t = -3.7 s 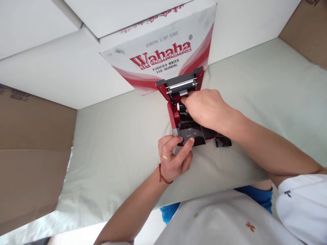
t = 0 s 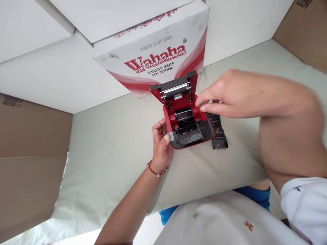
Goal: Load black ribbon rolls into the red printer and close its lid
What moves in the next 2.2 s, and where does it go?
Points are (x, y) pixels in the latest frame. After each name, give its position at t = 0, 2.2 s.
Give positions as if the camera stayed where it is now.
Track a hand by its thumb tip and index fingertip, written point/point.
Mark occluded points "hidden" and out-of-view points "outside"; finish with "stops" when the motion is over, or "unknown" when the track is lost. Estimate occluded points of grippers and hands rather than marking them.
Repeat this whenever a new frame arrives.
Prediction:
right hand: (198, 107)/(201, 115) (194, 114)/(186, 112)

